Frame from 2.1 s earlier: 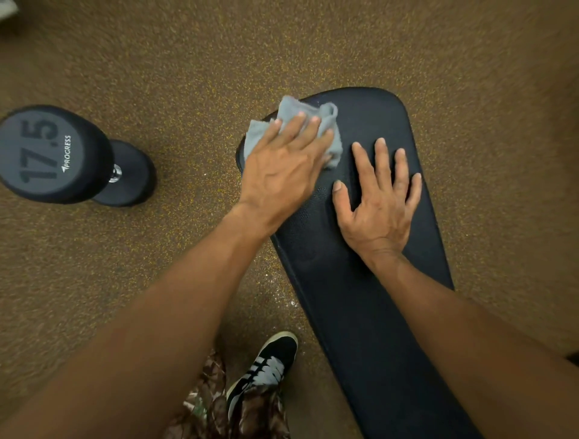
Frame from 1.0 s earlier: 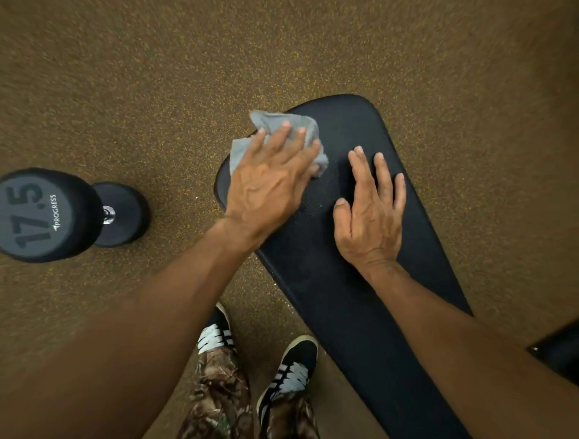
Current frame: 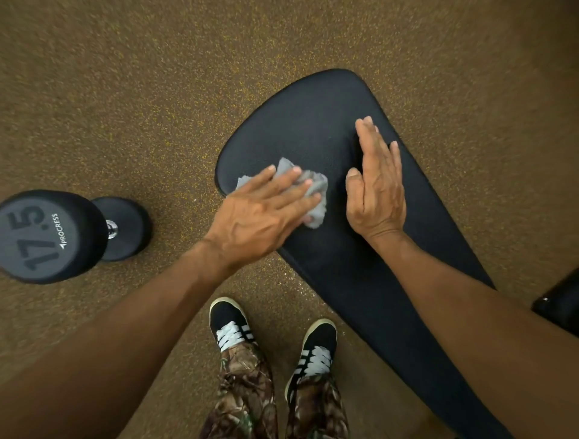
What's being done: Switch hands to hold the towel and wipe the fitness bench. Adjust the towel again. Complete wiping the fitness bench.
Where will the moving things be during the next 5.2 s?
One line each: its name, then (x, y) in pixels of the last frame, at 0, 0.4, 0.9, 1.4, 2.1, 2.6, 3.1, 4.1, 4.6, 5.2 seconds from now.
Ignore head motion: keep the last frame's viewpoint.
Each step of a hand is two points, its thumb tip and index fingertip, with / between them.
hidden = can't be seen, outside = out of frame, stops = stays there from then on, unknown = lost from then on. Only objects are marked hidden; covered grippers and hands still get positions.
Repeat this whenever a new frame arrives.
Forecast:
gray towel: (291, 190) (284, 191) (274, 210) (303, 177) (374, 213) (399, 179) (343, 156) (382, 242) (390, 192) (376, 152)
left hand: (302, 209)/(311, 186) (292, 208)/(299, 185) (283, 222)/(280, 202) (276, 144)/(309, 140) (338, 216)/(314, 202) (353, 204)/(347, 153) (356, 190)/(377, 114) (362, 248)/(340, 231) (356, 188)/(351, 151) (345, 211)/(331, 177)
right hand: (355, 171)/(364, 123) (351, 166)/(361, 124) (368, 163)/(358, 142) (334, 157)/(327, 167) (400, 208)/(389, 210) (477, 120)/(446, 120) (402, 179)/(343, 225) (414, 198)/(419, 195) (417, 179)/(408, 169) (387, 188)/(378, 147)

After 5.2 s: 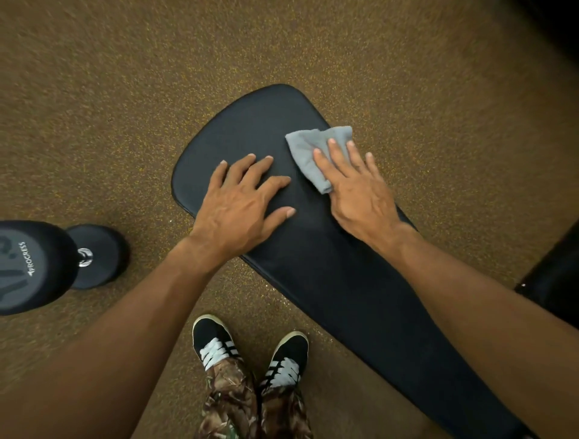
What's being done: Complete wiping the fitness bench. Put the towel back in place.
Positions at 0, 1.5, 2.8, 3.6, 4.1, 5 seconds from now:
gray towel: (319, 154) (273, 217) (308, 313) (393, 412) outside outside
left hand: (291, 207)/(281, 179) (255, 188)/(259, 172) (328, 352)/(314, 302) (363, 383)/(354, 339) outside outside
right hand: (334, 185)/(321, 149) (258, 248)/(262, 209) (354, 261)/(308, 263) outside outside outside

